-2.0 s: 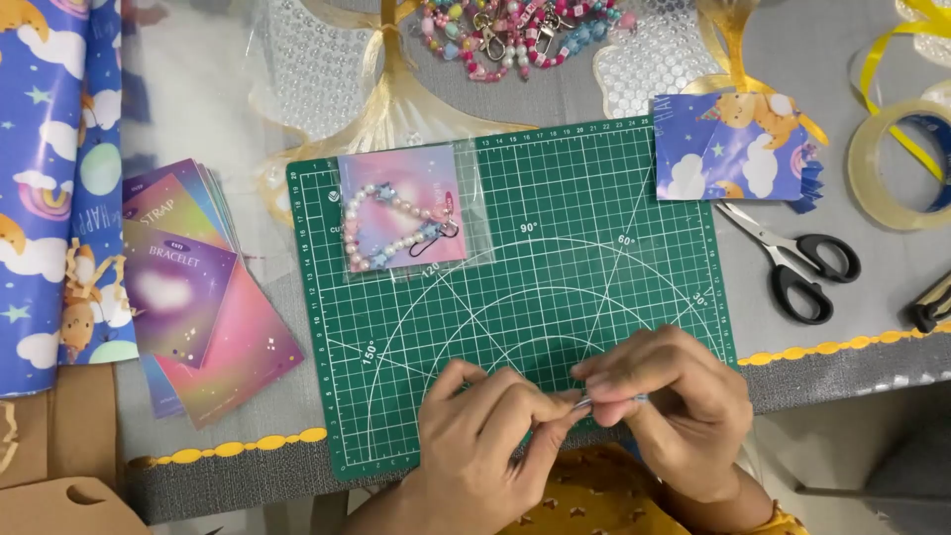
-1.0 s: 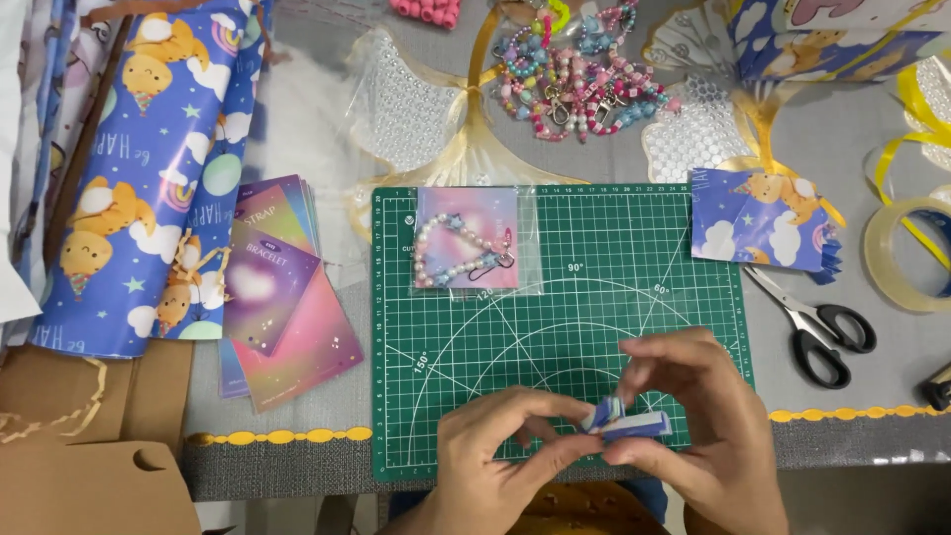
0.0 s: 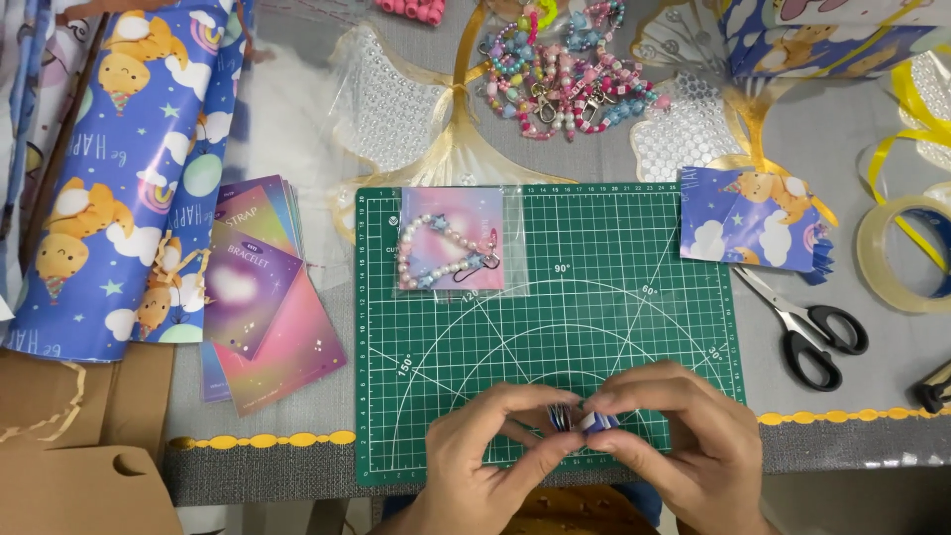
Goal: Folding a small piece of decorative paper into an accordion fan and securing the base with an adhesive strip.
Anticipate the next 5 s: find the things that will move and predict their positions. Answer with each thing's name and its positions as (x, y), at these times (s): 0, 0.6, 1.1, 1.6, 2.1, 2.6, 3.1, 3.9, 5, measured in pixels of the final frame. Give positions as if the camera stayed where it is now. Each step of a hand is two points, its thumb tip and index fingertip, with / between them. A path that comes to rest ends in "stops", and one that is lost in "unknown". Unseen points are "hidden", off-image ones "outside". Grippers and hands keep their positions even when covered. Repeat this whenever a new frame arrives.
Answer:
left hand: (576, 435)/(568, 393) (574, 432)/(568, 397) (570, 430)/(563, 405) (567, 428)/(566, 398) (570, 429)/(560, 399) (582, 447)/(563, 417) (578, 439)/(564, 416) (549, 425)/(532, 401) (581, 443)/(556, 411)
right hand: (594, 433)/(600, 398) (596, 424)/(595, 407) (604, 408)/(587, 394) (584, 419)/(587, 400) (586, 416)/(591, 402) (589, 418)/(586, 397) (581, 431)/(584, 406) (570, 440)/(571, 393) (573, 431)/(603, 387)

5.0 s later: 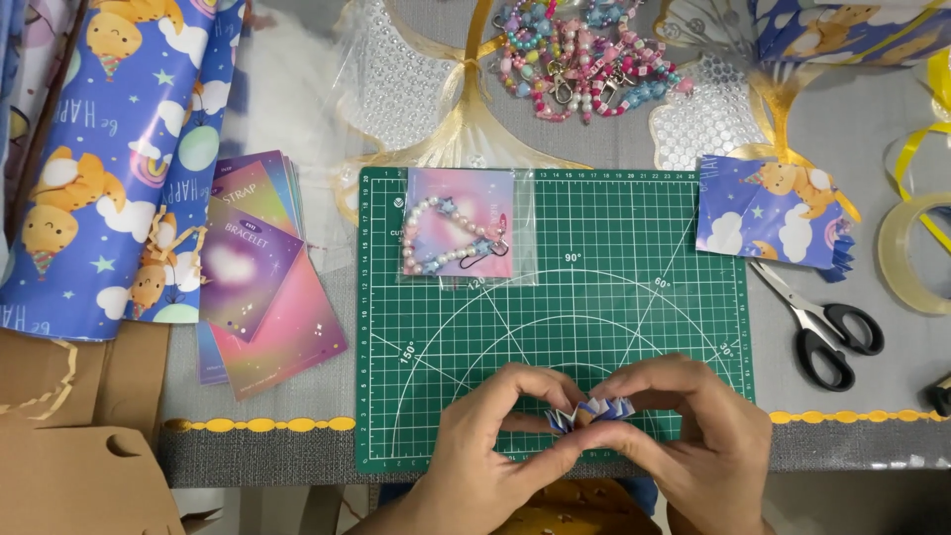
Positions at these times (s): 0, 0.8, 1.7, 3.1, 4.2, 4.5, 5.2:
small blue pleated decorative paper: (588, 412) (586, 411) (581, 410) (597, 410) (575, 403) (583, 433) (591, 461)
left hand: (591, 440)/(566, 406) (574, 426)/(556, 389) (574, 423)/(565, 383) (601, 426)/(596, 382) (579, 418)/(556, 372) (577, 450)/(560, 382) (591, 473)/(584, 407)
right hand: (582, 427)/(615, 383) (586, 425)/(607, 384) (618, 420)/(613, 398) (626, 405)/(622, 390) (615, 401)/(602, 385) (609, 434)/(597, 409) (613, 464)/(603, 437)

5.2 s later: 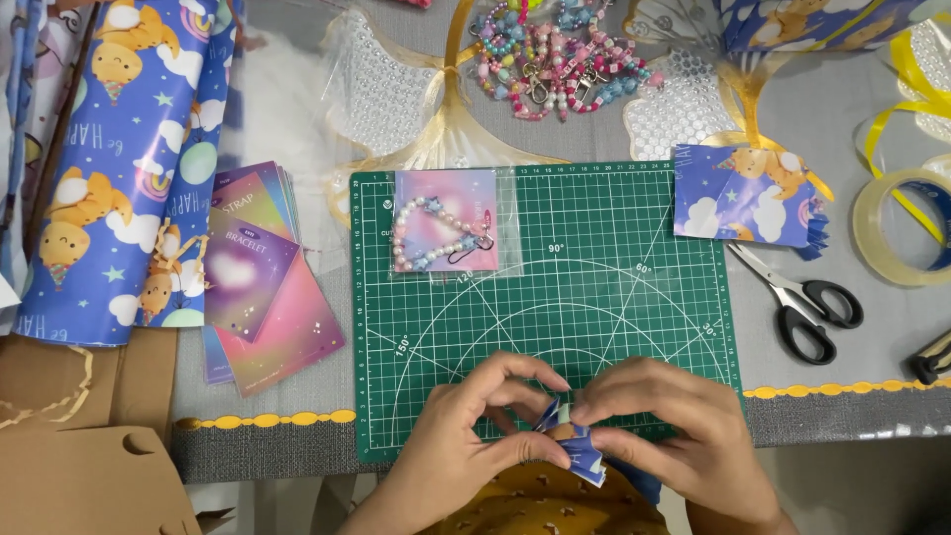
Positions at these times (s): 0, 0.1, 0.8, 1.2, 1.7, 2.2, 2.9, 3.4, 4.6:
small blue pleated decorative paper: (571, 437) (571, 435) (575, 410) (567, 397) (561, 389) (558, 376) (561, 388) (562, 391) (572, 398)
left hand: (571, 449)/(565, 388) (570, 446)/(563, 382) (578, 429)/(578, 405) (572, 405)/(564, 391) (559, 403)/(556, 386) (571, 400)/(560, 387) (571, 404)/(556, 385) (558, 401)/(557, 390) (570, 393)/(562, 385)
right hand: (591, 438)/(580, 414) (594, 437)/(586, 412) (600, 407)/(589, 410) (594, 411)/(580, 391) (578, 420)/(585, 372) (580, 410)/(591, 368) (582, 411)/(587, 385) (581, 411)/(583, 393) (625, 421)/(625, 408)

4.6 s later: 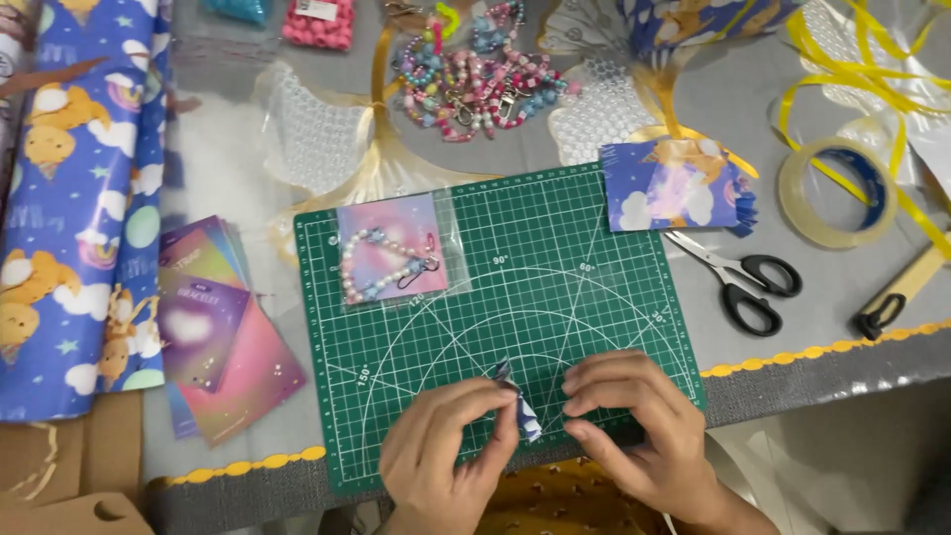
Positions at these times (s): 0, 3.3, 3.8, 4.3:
small blue pleated decorative paper: (519, 403) hidden (416, 424) (417, 423)
right hand: (570, 418)/(570, 406) (835, 400)/(805, 384) (839, 399)/(820, 395) (837, 401)/(811, 406)

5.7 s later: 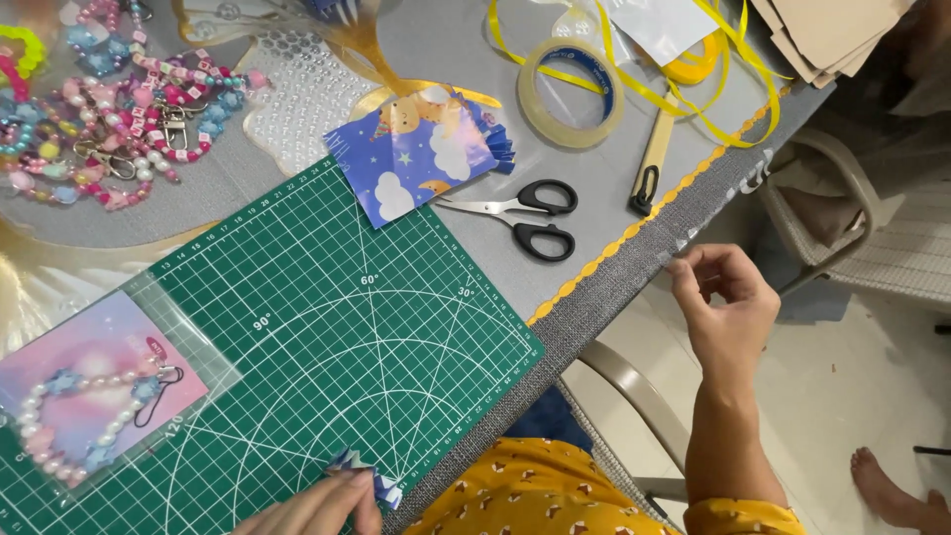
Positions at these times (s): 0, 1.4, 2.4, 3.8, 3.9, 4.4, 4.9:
small blue pleated decorative paper: (367, 477) (367, 462) (365, 453) (368, 450) (367, 451) (335, 431) (338, 453)
short strip of clear tape: (669, 262) (420, 439) (393, 426) (407, 418) (412, 407) (387, 516) (401, 459)
left hand: (375, 483)/(360, 470) (372, 454)/(342, 455) (373, 453)/(348, 452) (376, 436)/(321, 431) (373, 437)/(330, 429) (350, 432)/(350, 424) (365, 459)/(356, 416)
right hand: (678, 262)/(684, 272) (429, 451)/(455, 433) (397, 425)/(397, 419) (433, 389)/(446, 405) (437, 382)/(441, 391) (418, 486)/(421, 485) (421, 444)/(434, 445)

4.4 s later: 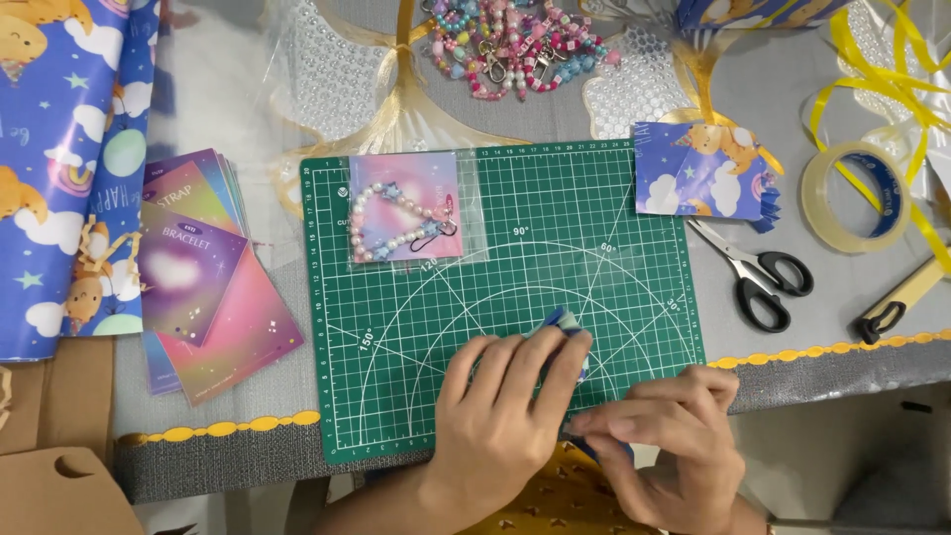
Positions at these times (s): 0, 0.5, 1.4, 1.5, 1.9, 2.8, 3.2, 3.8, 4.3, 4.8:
small blue pleated decorative paper: (569, 339) (566, 356) (577, 366) (576, 364) (577, 358) (577, 361) (576, 376) (567, 364) stops
short strip of clear tape: (565, 429) (586, 396) (652, 399) (633, 379) (590, 371) (612, 345) (594, 354) (586, 354) (576, 354) (578, 358)
left hand: (580, 346)/(586, 341) (580, 374)/(603, 336) (570, 358)/(563, 323) (567, 353)/(557, 318) (570, 353)/(563, 314) (572, 356)/(564, 313) (567, 373)/(574, 330) (540, 379)/(545, 373) (530, 384)/(531, 366) (559, 378)/(555, 366)
right hand: (597, 424)/(616, 421) (599, 397)/(636, 399) (670, 394)/(670, 398) (644, 377)/(647, 379) (606, 367)/(604, 369) (605, 366)/(630, 355) (591, 362)/(614, 353) (606, 352)/(622, 358) (592, 357)/(605, 347) (603, 358)/(615, 367)

